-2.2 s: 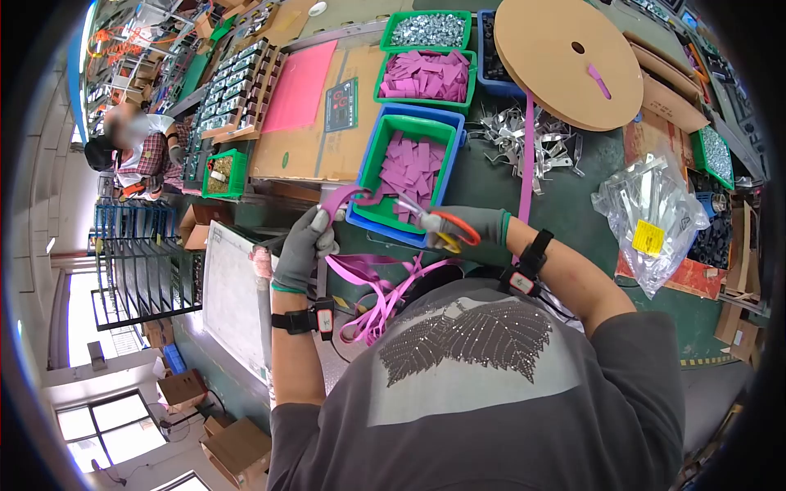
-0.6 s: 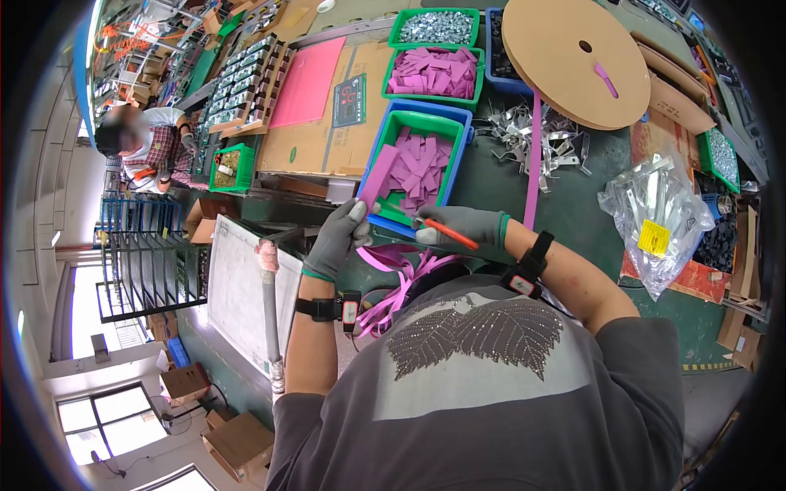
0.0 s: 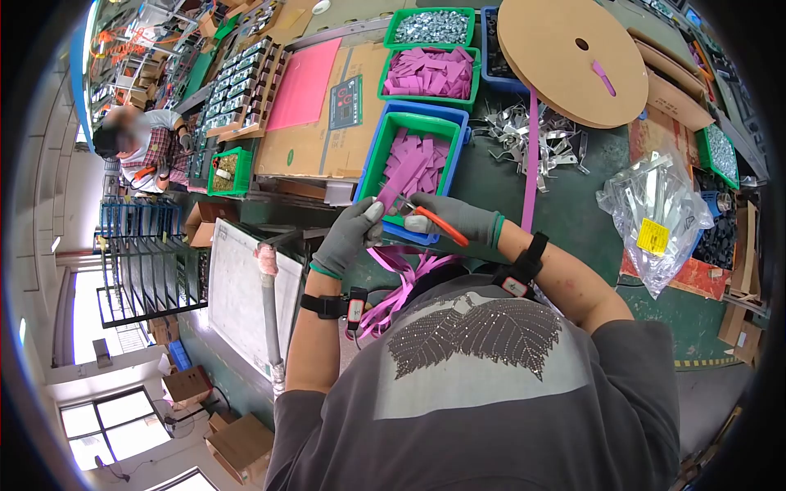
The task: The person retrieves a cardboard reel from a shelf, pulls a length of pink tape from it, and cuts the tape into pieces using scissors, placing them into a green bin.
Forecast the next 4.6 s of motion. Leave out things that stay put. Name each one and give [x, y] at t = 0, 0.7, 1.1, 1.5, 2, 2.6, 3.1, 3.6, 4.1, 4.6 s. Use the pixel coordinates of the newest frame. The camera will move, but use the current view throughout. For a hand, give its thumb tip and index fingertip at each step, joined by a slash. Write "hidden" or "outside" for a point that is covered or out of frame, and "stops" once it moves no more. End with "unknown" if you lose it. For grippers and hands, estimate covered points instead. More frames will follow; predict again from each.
orange and yellow scissors: [430, 217] [436, 213] [428, 218] [430, 215] [433, 191] [426, 218] [426, 211] [434, 226] [429, 219] [426, 219]
long pink tape strip: [387, 198] [344, 194] [375, 203] [376, 206] [342, 219] [359, 220] [363, 221] [378, 196] stops
left hand: [378, 203]/[391, 210] [337, 206]/[350, 211] [366, 212]/[380, 218] [367, 214]/[380, 221] [331, 230]/[343, 237] [345, 230]/[362, 238] [351, 232]/[365, 238] [368, 205]/[377, 212] [378, 203]/[390, 210] [375, 202]/[385, 210]
right hand: [406, 229]/[408, 216] [425, 214]/[419, 217] [404, 226]/[401, 212] [408, 219]/[402, 213] [416, 181]/[426, 208] [405, 224]/[393, 221] [414, 222]/[401, 214] [411, 238]/[410, 222] [402, 229]/[405, 218] [401, 227]/[405, 222]

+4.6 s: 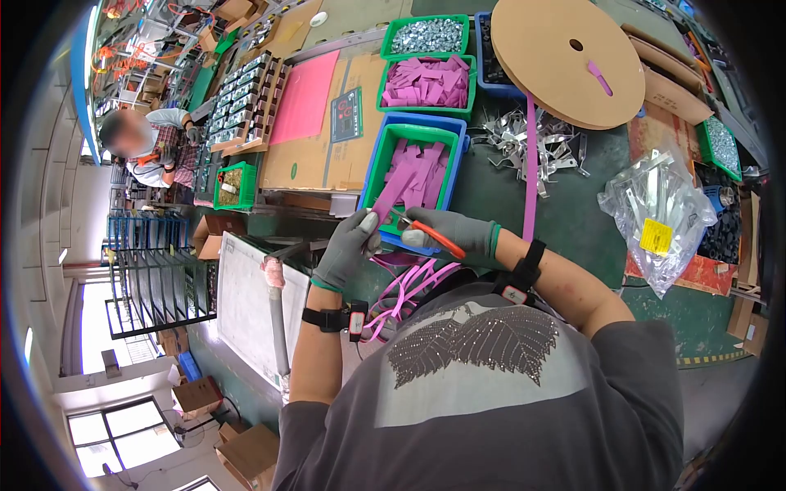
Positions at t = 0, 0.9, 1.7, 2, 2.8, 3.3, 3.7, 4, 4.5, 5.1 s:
orange and yellow scissors: [425, 231] [429, 243] [426, 225] [424, 221] [422, 224] [422, 220] [424, 218] [435, 218] [427, 230] [423, 225]
long pink tape strip: [382, 207] [364, 209] [379, 212] [364, 231] [364, 222] [365, 223] [367, 222] [369, 205] [386, 206] [381, 209]
left hand: [375, 215]/[385, 222] [354, 220]/[366, 223] [369, 222]/[381, 227] [358, 230]/[371, 238] [352, 231]/[367, 238] [355, 234]/[368, 239] [358, 232]/[369, 239] [360, 214]/[372, 221] [381, 211]/[388, 219] [382, 207]/[392, 218]
right hand: [400, 240]/[405, 234] [404, 251]/[405, 242] [405, 235]/[401, 224] [415, 231]/[402, 219] [399, 228]/[392, 225] [406, 227]/[398, 219] [414, 231]/[403, 221] [417, 224]/[418, 225] [404, 241]/[403, 229] [403, 238]/[403, 219]

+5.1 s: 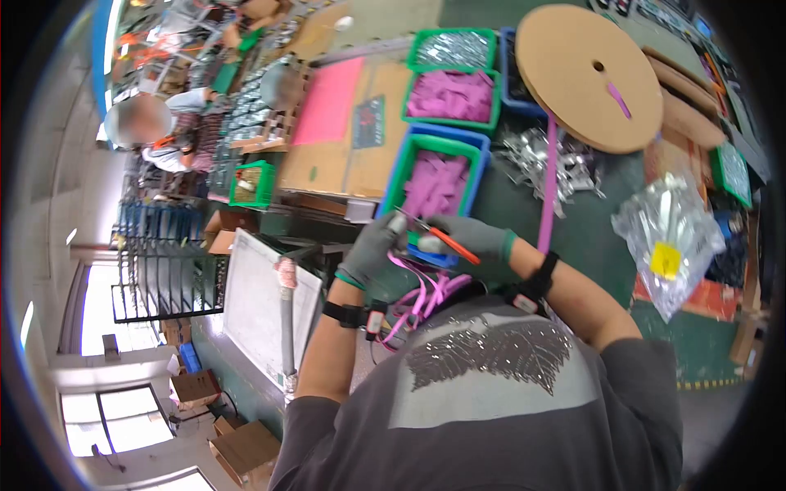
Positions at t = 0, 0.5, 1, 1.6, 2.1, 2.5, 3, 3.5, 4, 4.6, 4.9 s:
orange and yellow scissors: [442, 237] [447, 221] [460, 228] [425, 256] [439, 248] [444, 234] [443, 225] [443, 225] [443, 244] stops
long pink tape strip: [403, 218] [381, 242] [358, 243] [358, 231] [364, 235] [375, 242] [378, 239] [382, 234] [397, 223] stops
left hand: [404, 217]/[413, 229] [379, 231]/[392, 243] [346, 248]/[360, 258] [345, 243]/[359, 251] [351, 249]/[369, 254] [364, 254]/[377, 260] [368, 250]/[380, 256] [373, 243]/[382, 252] [389, 230]/[397, 237] stops
right hand: [423, 248]/[423, 230] [432, 226]/[432, 231] [443, 220]/[450, 234] [412, 270]/[398, 256] [421, 268]/[414, 253] [421, 244]/[412, 228] [428, 230]/[415, 221] [428, 235]/[424, 230] [419, 258]/[422, 241] [416, 252]/[416, 234] [416, 247]/[416, 239]

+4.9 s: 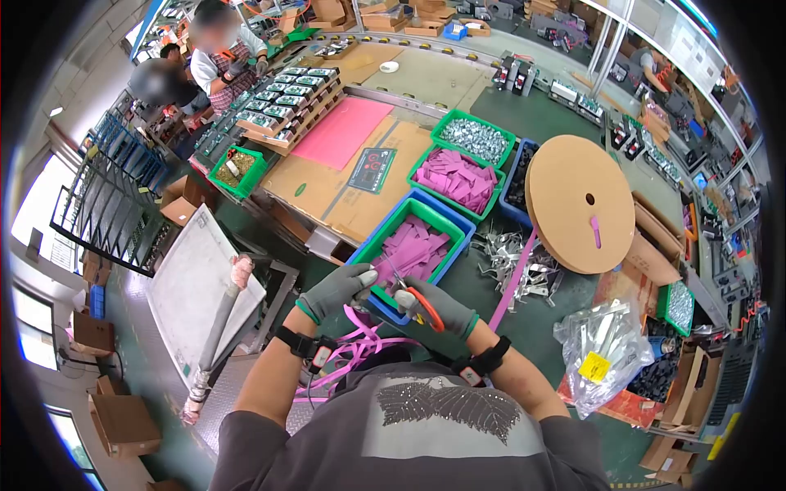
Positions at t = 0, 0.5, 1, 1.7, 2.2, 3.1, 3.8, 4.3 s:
orange and yellow scissors: [418, 301] [425, 280] [410, 297] [416, 294] [429, 284] [421, 296] [423, 285] [415, 297]
long pink tape strip: [382, 271] [357, 270] [366, 267] [369, 275] [358, 272] [374, 278] [361, 269] [384, 271]
left hand: [376, 273]/[374, 285] [344, 275]/[348, 287] [353, 271]/[356, 281] [358, 278]/[364, 288] [344, 278]/[351, 290] [365, 282]/[371, 289] [350, 275]/[355, 286] [375, 274]/[380, 283]
right hand: [397, 298]/[393, 291] [414, 269]/[417, 291] [389, 300]/[382, 288] [397, 301]/[391, 279] [417, 276]/[420, 293] [400, 299]/[395, 286] [407, 295]/[407, 293] [394, 299]/[393, 287]

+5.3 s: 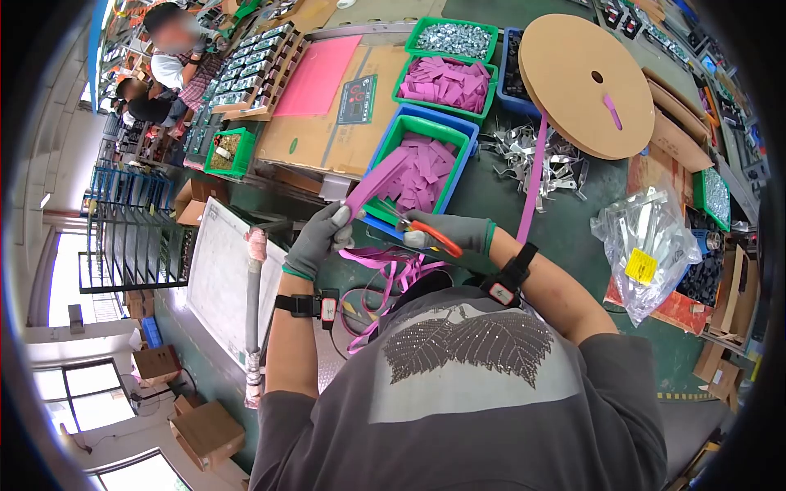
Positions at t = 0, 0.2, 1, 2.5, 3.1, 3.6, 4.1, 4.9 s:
orange and yellow scissors: [422, 230] [421, 217] [423, 211] [427, 223] [449, 201] [468, 220] [493, 246] [445, 206]
long pink tape strip: [356, 201] [364, 210] [367, 206] [395, 196] [362, 210] [251, 309] [141, 428] [382, 205]
left hand: [346, 207]/[359, 216] [353, 216]/[364, 227] [357, 214]/[369, 223] [397, 199]/[399, 208] [349, 216]/[356, 227] unknown
right hand: [409, 241]/[401, 231] [399, 225]/[395, 218] [402, 223]/[399, 211] [402, 232]/[409, 216] [426, 193]/[436, 212] unknown

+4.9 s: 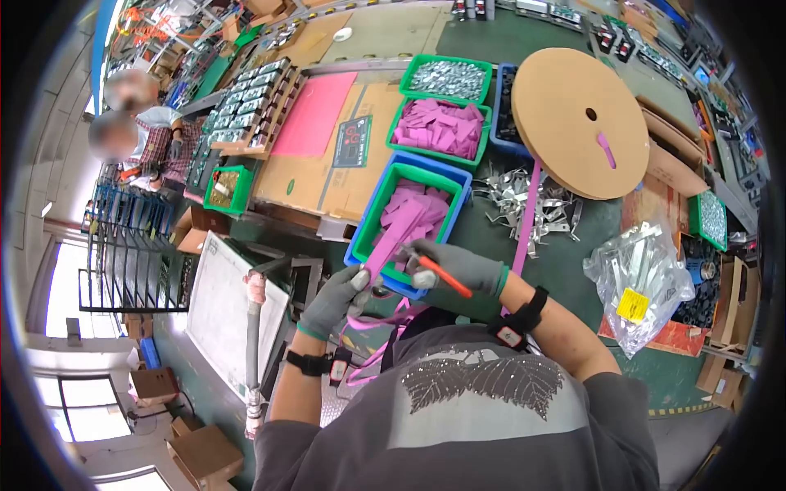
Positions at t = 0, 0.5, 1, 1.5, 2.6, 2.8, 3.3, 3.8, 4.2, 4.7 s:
orange and yellow scissors: [435, 268] [429, 255] [434, 254] [443, 268] [432, 262] [428, 260] [436, 253] [418, 263] [423, 263] [434, 259]
long pink tape strip: [375, 265] [376, 251] [374, 254] [367, 247] [375, 255] [377, 258] [356, 259] [370, 258] [372, 256] [359, 256]
left hand: [367, 268]/[376, 276] [369, 255]/[380, 266] [365, 259]/[376, 268] [358, 253]/[372, 263] [369, 259]/[380, 271] [368, 259]/[380, 271] [346, 263]/[360, 276] [361, 262]/[375, 271] [363, 264]/[376, 265] [352, 261]/[366, 272]
right hand: [412, 287]/[405, 253] [408, 268]/[406, 241] [413, 264]/[411, 259] [428, 269]/[428, 272] [411, 271]/[404, 258] [408, 274]/[403, 257] [421, 259]/[422, 257] [399, 275]/[399, 263] [410, 276]/[399, 260] [421, 252]/[426, 264]

